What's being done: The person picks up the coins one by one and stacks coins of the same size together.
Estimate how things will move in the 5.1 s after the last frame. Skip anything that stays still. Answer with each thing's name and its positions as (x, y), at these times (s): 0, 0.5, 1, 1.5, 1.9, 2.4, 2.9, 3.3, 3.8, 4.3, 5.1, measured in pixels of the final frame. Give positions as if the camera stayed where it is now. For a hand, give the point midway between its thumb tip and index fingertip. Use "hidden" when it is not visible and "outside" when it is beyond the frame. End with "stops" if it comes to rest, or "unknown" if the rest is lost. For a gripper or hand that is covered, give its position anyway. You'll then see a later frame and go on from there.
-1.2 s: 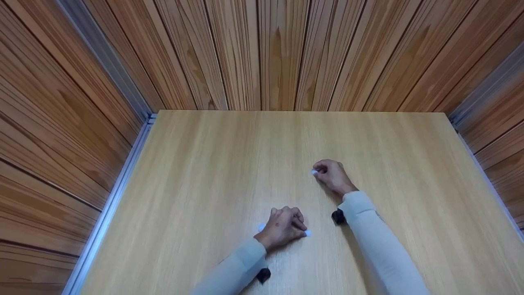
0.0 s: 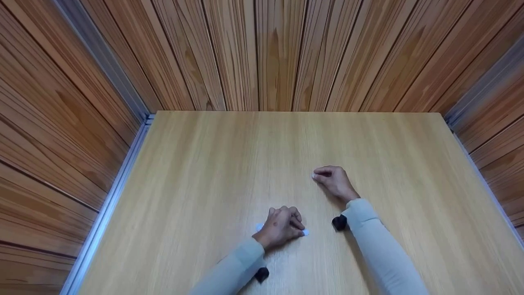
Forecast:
small silver coin: (314, 175) (319, 179) (322, 190) (321, 208) (319, 216) (316, 224) (312, 230) (309, 232) (306, 232) (307, 232) hidden
right hand: (318, 175) (323, 178) (327, 188) (326, 206) (324, 215) (320, 223) (317, 229) (315, 231) stops

